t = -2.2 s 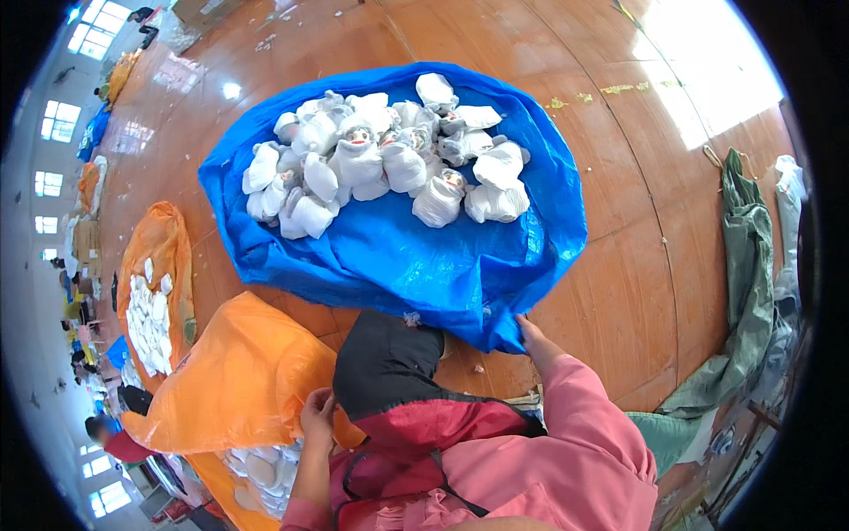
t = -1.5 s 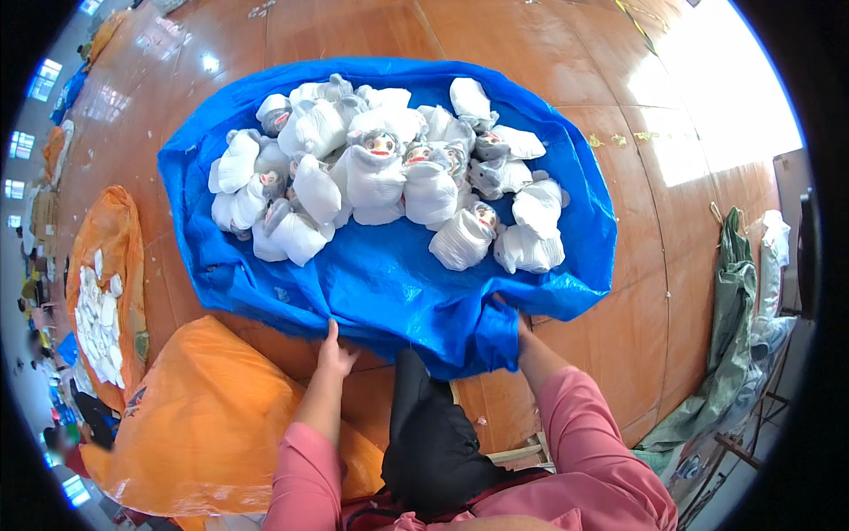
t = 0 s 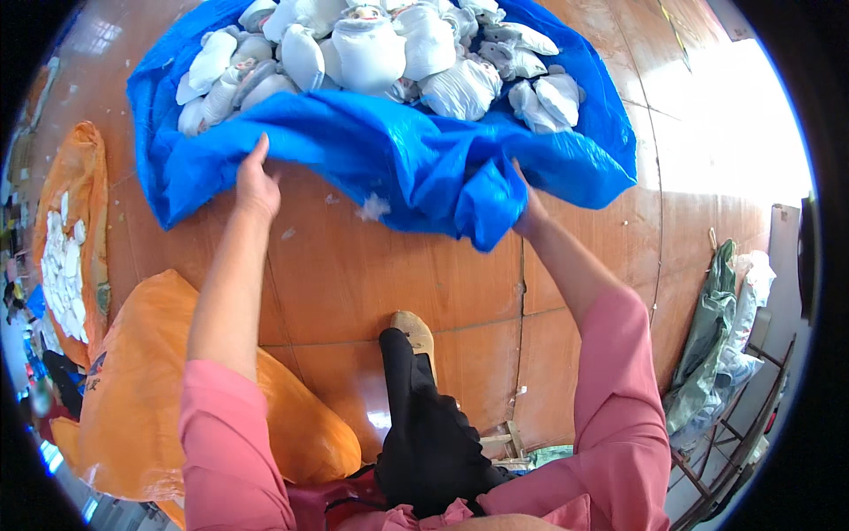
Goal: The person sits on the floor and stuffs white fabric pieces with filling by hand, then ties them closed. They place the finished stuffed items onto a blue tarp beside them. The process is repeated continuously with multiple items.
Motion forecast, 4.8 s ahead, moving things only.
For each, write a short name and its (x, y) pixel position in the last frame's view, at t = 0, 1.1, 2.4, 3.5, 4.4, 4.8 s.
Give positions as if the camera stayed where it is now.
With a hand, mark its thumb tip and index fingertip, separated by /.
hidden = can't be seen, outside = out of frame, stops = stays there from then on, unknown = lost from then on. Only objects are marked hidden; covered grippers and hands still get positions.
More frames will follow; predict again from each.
blue tarp: (385, 113) (307, 356) stops
left hand: (263, 133)/(262, 132) (291, 529)/(276, 521) (253, 511)/(254, 508) outside outside outside
right hand: (514, 160)/(484, 164) (547, 325)/(544, 315) (397, 463)/(383, 442) outside outside outside

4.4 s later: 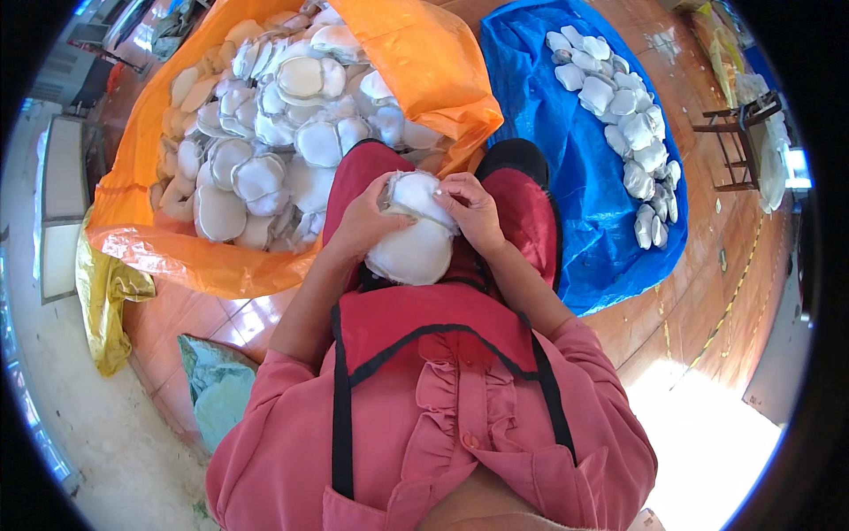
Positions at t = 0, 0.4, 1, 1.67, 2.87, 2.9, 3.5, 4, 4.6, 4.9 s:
white fabric plush toy shell: (413, 228) (413, 236) (406, 213) (413, 217) (409, 193) (410, 192) (428, 196) (433, 203) stops
left hand: (410, 223)/(397, 177) (412, 227)/(403, 181) (395, 202)/(369, 165) (411, 210)/(394, 158) (391, 194)/(417, 199) (389, 194)/(410, 197) (412, 206)/(415, 194) (425, 201)/(427, 195) (418, 202)/(429, 198) (416, 202)/(426, 190)
right hand: (437, 201)/(437, 189) (430, 236)/(435, 213) (437, 200)/(442, 189) (433, 194)/(437, 182) (446, 191)/(442, 170) (450, 183)/(442, 171) (452, 181)/(437, 186) (448, 186)/(432, 192) stops

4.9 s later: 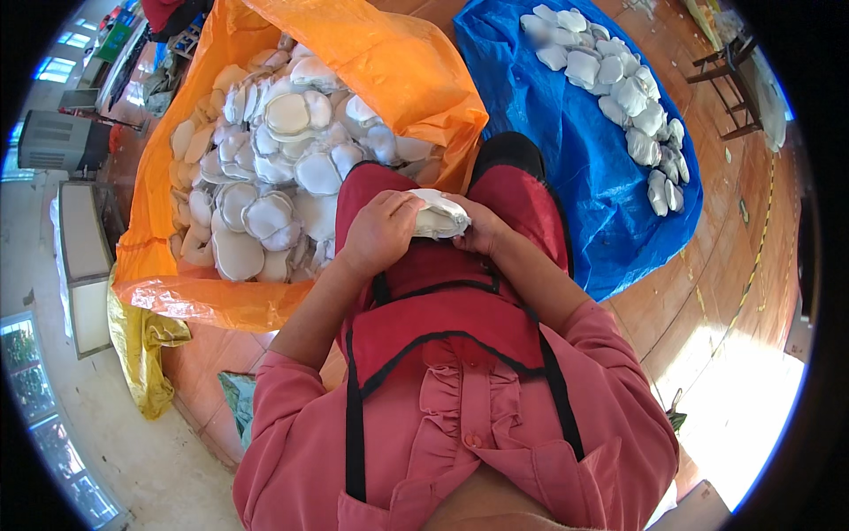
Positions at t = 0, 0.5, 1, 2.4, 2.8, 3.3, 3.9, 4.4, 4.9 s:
white fabric plush toy shell: (432, 215) (433, 215) (425, 208) (424, 215) (414, 216) (420, 231) (414, 215) (413, 218) (431, 257)
left hand: (412, 215)/(420, 203) (419, 217)/(422, 204) (434, 233)/(434, 208) (422, 251)/(414, 228) (420, 240)/(403, 212) (430, 259)/(435, 231) (437, 235)/(402, 215) (432, 235)/(411, 208) (418, 282)/(442, 246)
right hand: (446, 191)/(434, 205) (446, 192)/(435, 204) (444, 191)/(433, 201) (438, 199)/(430, 208) (443, 206)/(432, 199) (445, 218)/(431, 197) (437, 212)/(436, 179) (453, 197)/(455, 175) (421, 194)/(415, 215)

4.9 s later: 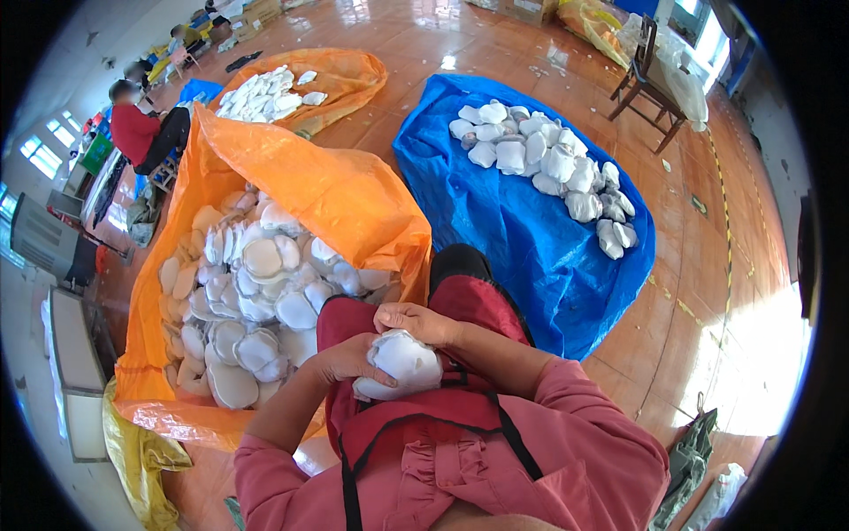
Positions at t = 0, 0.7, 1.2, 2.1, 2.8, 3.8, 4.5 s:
white fabric plush toy shell: (401, 365) (405, 380) (407, 388) (405, 396) (395, 394) (384, 388) (339, 334)
left hand: (393, 387)/(409, 355) (389, 413)/(413, 377) (386, 421)/(415, 388) (388, 425)/(407, 389) (389, 420)/(389, 388) (385, 404)/(377, 380) (359, 352)/(326, 332)
right hand: (380, 315)/(381, 334) (389, 353)/(395, 366) (397, 361)/(414, 375) (442, 408)/(404, 383) (410, 392)/(398, 381) (401, 392)/(382, 380) (379, 340)/(369, 326)

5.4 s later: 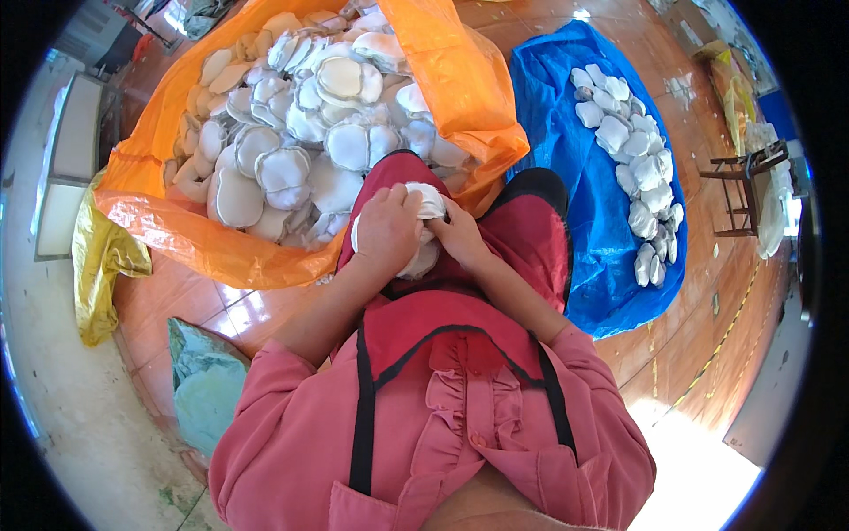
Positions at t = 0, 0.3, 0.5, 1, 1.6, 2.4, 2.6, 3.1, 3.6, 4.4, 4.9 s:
white fabric plush toy shell: (417, 223) (415, 230) (415, 230) (418, 248) (422, 226) (427, 235) (429, 233) (422, 240) (426, 253) (414, 253) (385, 220)
left hand: (419, 216)/(416, 203) (413, 200)/(408, 194) (411, 197)/(407, 192) (437, 204)/(433, 201) (405, 221)/(394, 205) (431, 234)/(420, 206) (425, 233)/(417, 210) (411, 238)/(404, 221) (415, 259)/(417, 242) (409, 240)/(409, 222) (387, 194)/(368, 195)
right hand: (428, 218)/(430, 194) (429, 216)/(429, 190) (432, 210)/(438, 182) (431, 211)/(423, 202) (439, 208)/(429, 200) (434, 220)/(429, 203) (440, 223)/(435, 206) (433, 228)/(431, 198) (428, 253)/(426, 219) (434, 241)/(430, 227) (379, 209)/(381, 205)

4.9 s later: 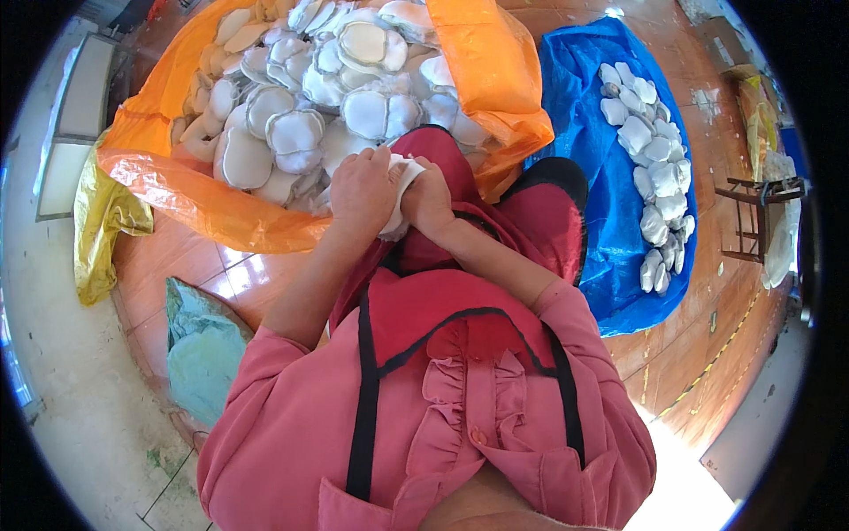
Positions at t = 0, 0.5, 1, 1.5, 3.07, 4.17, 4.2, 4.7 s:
white fabric plush toy shell: (399, 192) (380, 202) (389, 194) (389, 195) (412, 199) stops
left hand: (404, 166)/(384, 165) (375, 169)/(366, 177) (398, 188)/(379, 178) (388, 181)/(380, 185) (413, 180)/(405, 181) (419, 180)/(412, 180) (418, 179)/(410, 179) (413, 180)/(404, 180)
right hand: (394, 180)/(396, 176) (396, 200)/(398, 192) (397, 197)/(403, 187) (395, 197)/(405, 186) (429, 199)/(429, 186) (422, 205)/(431, 197) stops

